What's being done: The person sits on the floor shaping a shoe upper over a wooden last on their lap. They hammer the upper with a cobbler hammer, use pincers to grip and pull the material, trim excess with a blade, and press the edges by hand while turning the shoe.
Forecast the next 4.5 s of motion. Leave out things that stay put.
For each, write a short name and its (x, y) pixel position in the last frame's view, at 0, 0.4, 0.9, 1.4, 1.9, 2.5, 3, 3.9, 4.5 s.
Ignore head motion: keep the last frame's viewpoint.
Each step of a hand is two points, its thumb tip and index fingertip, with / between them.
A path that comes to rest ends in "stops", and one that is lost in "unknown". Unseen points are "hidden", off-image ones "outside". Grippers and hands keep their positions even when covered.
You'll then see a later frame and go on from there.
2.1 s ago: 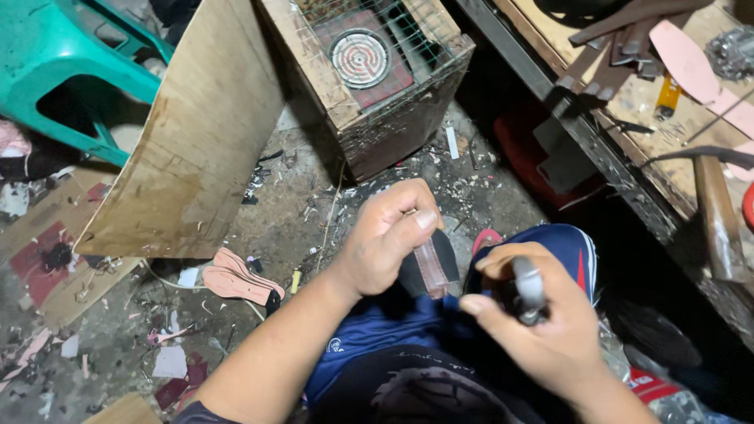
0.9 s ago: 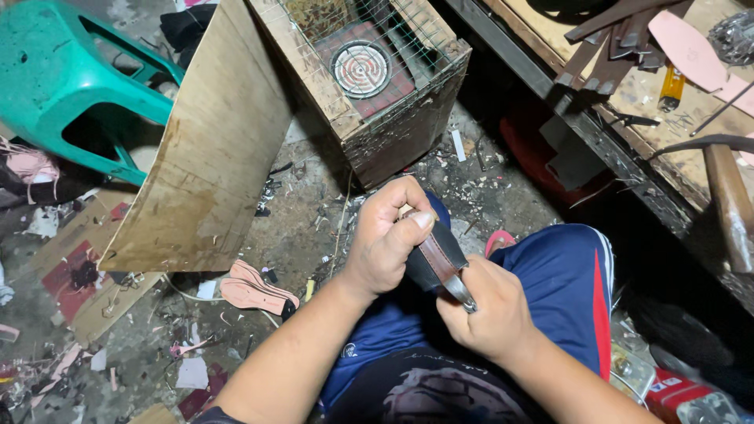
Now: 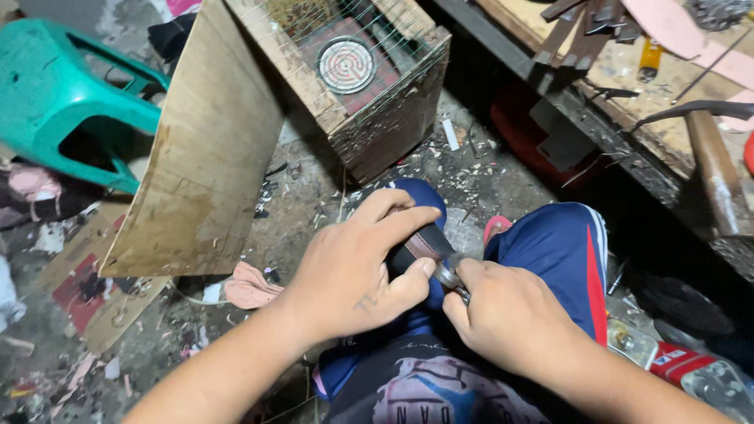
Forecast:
black shoe on wooden last: (418, 251) (424, 256) (431, 265) (417, 260) (403, 258) (390, 253) (382, 243) (403, 241) (399, 240)
metal pincers: (458, 286) (447, 298) (466, 291) (454, 285) (427, 283) (404, 290) (397, 308) (414, 304) (414, 280)
left hand: (425, 268)/(429, 217) (421, 275)/(430, 226) (432, 286)/(441, 238) (422, 278)/(427, 241) (404, 276)/(411, 239) (388, 280)/(394, 246) (368, 245)/(379, 223) (393, 249)/(403, 222) (387, 248)/(396, 226)
right hand: (448, 295)/(464, 282) (434, 312)/(434, 320) (466, 311)/(475, 293) (448, 298)/(456, 286) (429, 296)/(441, 284) (401, 301)/(415, 294) (383, 326)/(381, 296) (418, 293)/(390, 294) (403, 295)/(399, 288)

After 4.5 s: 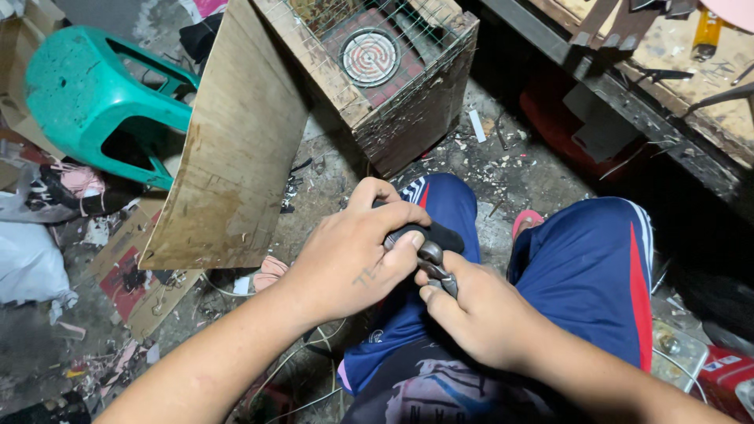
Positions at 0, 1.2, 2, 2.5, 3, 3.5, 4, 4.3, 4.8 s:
black shoe on wooden last: (426, 237) (406, 242) (508, 240) (511, 235) (502, 226) (501, 230) (516, 231) (498, 239) (462, 268)
metal pincers: (443, 280) (424, 296) (557, 333) stops
cobbler hammer with wooden handle: (736, 97) (736, 97) (736, 97) outside (576, 217) (589, 263) (506, 242) (677, 159) outside
left hand: (414, 245)/(422, 222) (394, 247)/(391, 222) (451, 229)/(463, 215) (459, 229)/(462, 213) (465, 251)/(461, 200) (458, 252)/(457, 203) (460, 259)/(461, 209) (450, 271)/(449, 213) (448, 224)/(470, 178)
right hand: (430, 294)/(425, 286) (394, 293)/(393, 298) (563, 305)/(566, 270) (734, 172)/outside (596, 264)/(594, 262) (517, 274)/(535, 256) (512, 272)/(534, 258) (666, 206)/(702, 170) outside

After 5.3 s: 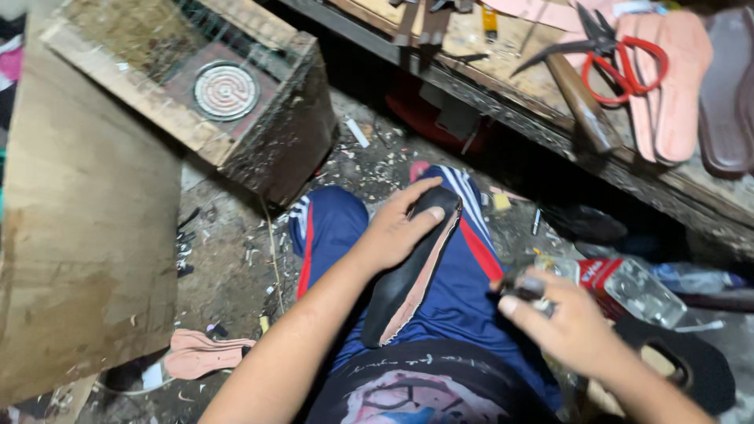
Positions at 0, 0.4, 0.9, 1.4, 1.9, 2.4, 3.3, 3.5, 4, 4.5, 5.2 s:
black shoe on wooden last: (412, 266) (444, 250) (446, 244) (463, 195) (471, 191) (472, 188) (434, 240) (425, 250) (414, 253) (415, 256) (378, 247)
metal pincers: (527, 292) (509, 229) (490, 228) (486, 224) (495, 226) (491, 225) (448, 270) (452, 274) (452, 281) (446, 275) (462, 298)
left hand: (437, 215)/(439, 181) (483, 210)/(494, 179) (480, 210)/(487, 178) (472, 211)/(480, 178) (482, 210)/(488, 179) (487, 208)/(496, 185) (441, 252)/(445, 220) (432, 261)/(433, 224) (419, 268)/(426, 233) (424, 266)/(423, 227) (382, 231)/(380, 214)
right hand: (500, 300)/(510, 285) (517, 244)/(510, 208) (506, 234)/(506, 224) (503, 230)/(497, 212) (505, 236)/(507, 229) (504, 230)/(508, 227) (474, 276)/(465, 260) (464, 283)/(449, 267) (478, 279)/(473, 265) (449, 285)/(442, 267) (461, 310)/(454, 282)

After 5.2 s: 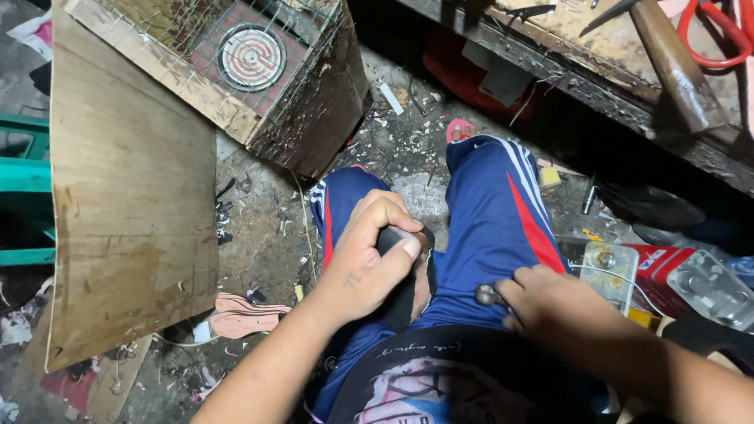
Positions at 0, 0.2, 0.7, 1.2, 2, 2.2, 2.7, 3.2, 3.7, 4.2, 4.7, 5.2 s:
black shoe on wooden last: (406, 269) (424, 254) (487, 223) (441, 213) (435, 206) (430, 201) (413, 212) (406, 208) (398, 212) (392, 215) (398, 206) (400, 209)
metal pincers: (501, 300) (509, 312) (533, 321) stops
cobbler hammer with wooden handle: (672, 57) (672, 57) (671, 50) (691, 65) (578, 186) (570, 206) (565, 191) (700, 219) (517, 220) (552, 224) (744, 258) (516, 212)
left hand: (412, 250)/(411, 229) (439, 258)/(433, 230) (499, 245)/(529, 166) (491, 237)/(502, 164) (486, 229)/(502, 166) (481, 222)/(487, 161) (467, 229)/(472, 168) (467, 231)/(454, 172) (460, 231)/(442, 177) (458, 234)/(430, 160) (462, 226)/(446, 165) (467, 226)/(450, 166)
right hand: (500, 327)/(494, 293) (536, 341)/(502, 300) (633, 159)/(665, 115) (675, 123)/(705, 96) (544, 185)/(556, 194) (527, 195)/(546, 195) (519, 197)/(520, 192) (571, 216)/(567, 217) (520, 256)/(535, 236) (504, 257)/(523, 221) (596, 248)/(578, 235) (522, 255)/(544, 230)

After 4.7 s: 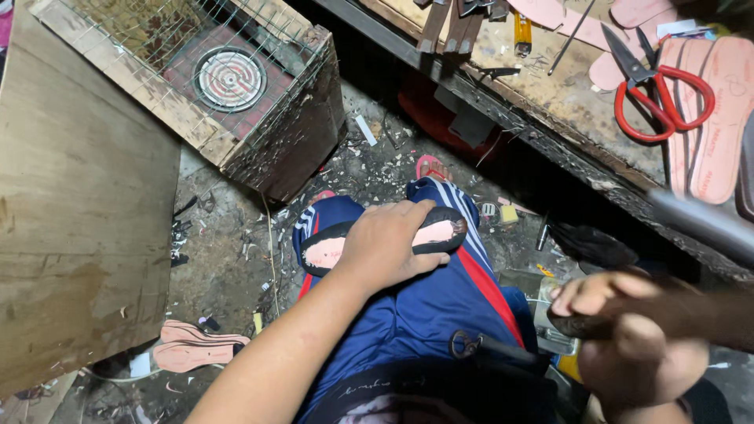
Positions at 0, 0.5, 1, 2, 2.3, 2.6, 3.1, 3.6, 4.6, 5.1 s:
black shoe on wooden last: (384, 241) (386, 244) (409, 262) (366, 282) (356, 294) (344, 303) (307, 287) (309, 320) (389, 250) (370, 255)
cobbler hammer with wooden handle: (677, 300) (490, 251) (586, 273) (529, 325) (499, 319) (502, 301) (506, 272) (423, 253) (376, 283) (477, 256)
left hand: (443, 263)/(431, 205) (449, 264)/(435, 206) (440, 295)/(432, 233) (383, 311)/(347, 253) (375, 320)/(334, 265) (371, 321)/(324, 271) (322, 337)/(281, 243) (258, 246)/(305, 251) (295, 209)/(323, 214) (353, 254)/(344, 234)
right hand: (566, 291)/(548, 276) (499, 293)/(517, 270) (580, 323)/(602, 262) (509, 349)/(516, 307) (498, 355)/(504, 307) (494, 345)/(508, 291) (488, 317)/(486, 271) (414, 307)/(411, 255) (379, 324)/(380, 277) (480, 283)/(489, 239)

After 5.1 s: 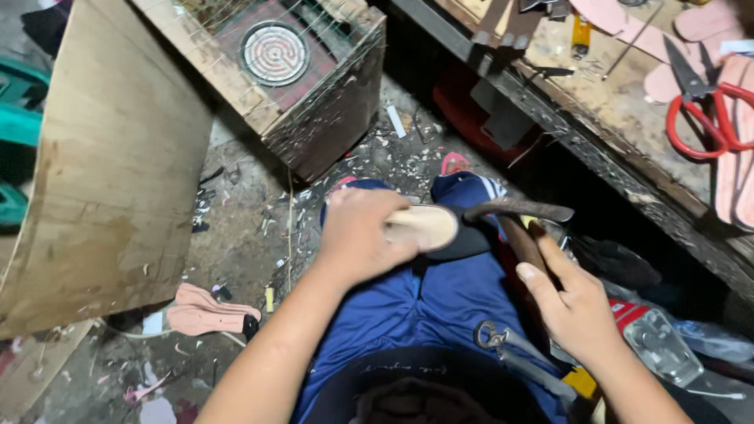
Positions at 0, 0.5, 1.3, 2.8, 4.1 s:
black shoe on wooden last: (418, 231) (436, 222) (436, 215) (448, 227) (452, 219)
cobbler hammer with wooden handle: (524, 245) (519, 240) (518, 250) (544, 242) (591, 245)
left hand: (402, 228)/(395, 208) (433, 233)/(419, 208) (433, 206)/(412, 188) (441, 236)/(424, 206) (447, 218)/(417, 204)
right hand: (526, 271)/(539, 229) (518, 266)/(528, 234) (518, 276)/(527, 248) (549, 266)/(554, 229) (581, 261)/(593, 236)

